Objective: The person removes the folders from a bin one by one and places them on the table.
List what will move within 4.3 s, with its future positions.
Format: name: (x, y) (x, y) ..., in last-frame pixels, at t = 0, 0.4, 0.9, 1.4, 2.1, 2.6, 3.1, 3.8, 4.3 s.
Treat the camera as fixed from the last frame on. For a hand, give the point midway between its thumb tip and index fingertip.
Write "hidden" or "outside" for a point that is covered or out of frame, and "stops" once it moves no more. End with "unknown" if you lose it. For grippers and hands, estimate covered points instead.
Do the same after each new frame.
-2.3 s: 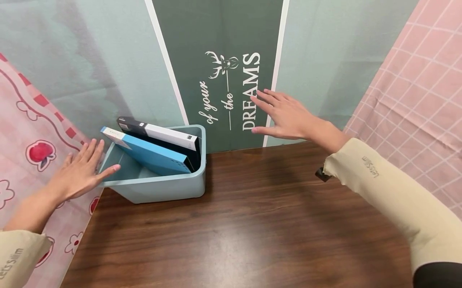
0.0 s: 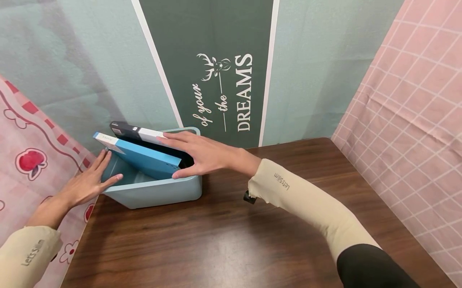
blue folder: (144, 159) (144, 159) (144, 159) (143, 157) (146, 157) (145, 158) (145, 157) (150, 133) (161, 118)
right hand: (168, 159) (162, 163) (162, 155) (161, 156) (164, 155) (162, 156) (163, 154) (178, 121) (196, 105)

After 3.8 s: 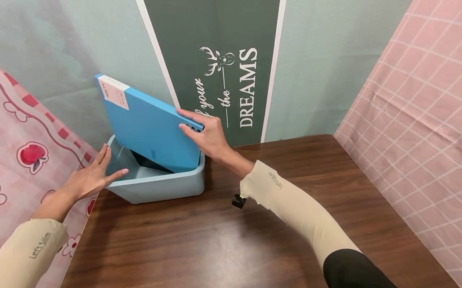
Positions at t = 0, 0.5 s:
blue folder: (152, 130) (164, 114)
right hand: (181, 118) (200, 101)

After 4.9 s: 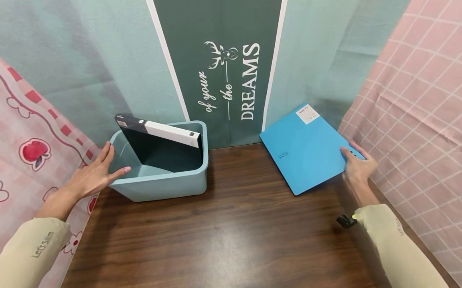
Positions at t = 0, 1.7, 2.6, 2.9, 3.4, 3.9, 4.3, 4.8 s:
blue folder: (308, 150) hidden (316, 168) stops
left hand: (120, 158) (120, 146) (120, 143) stops

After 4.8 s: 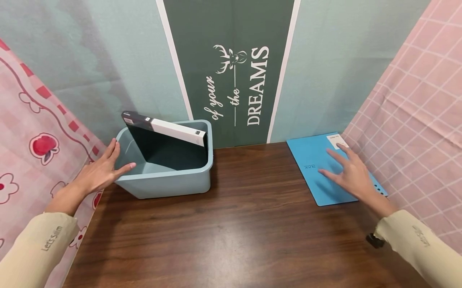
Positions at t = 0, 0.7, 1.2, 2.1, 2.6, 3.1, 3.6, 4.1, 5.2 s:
right hand: (331, 162) (306, 156) (285, 146) (251, 139) (234, 142) (218, 144) (203, 147) (193, 152) (190, 149)

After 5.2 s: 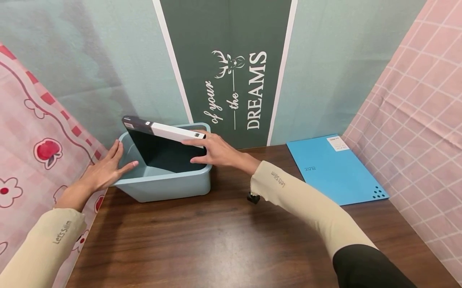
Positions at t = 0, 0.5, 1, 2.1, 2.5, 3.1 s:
black folder with white spine label: (167, 147) (166, 148) (166, 145) (173, 124) (177, 119) (191, 107)
right hand: (189, 153) (193, 147) (193, 140) (208, 124) (216, 121) (234, 113)

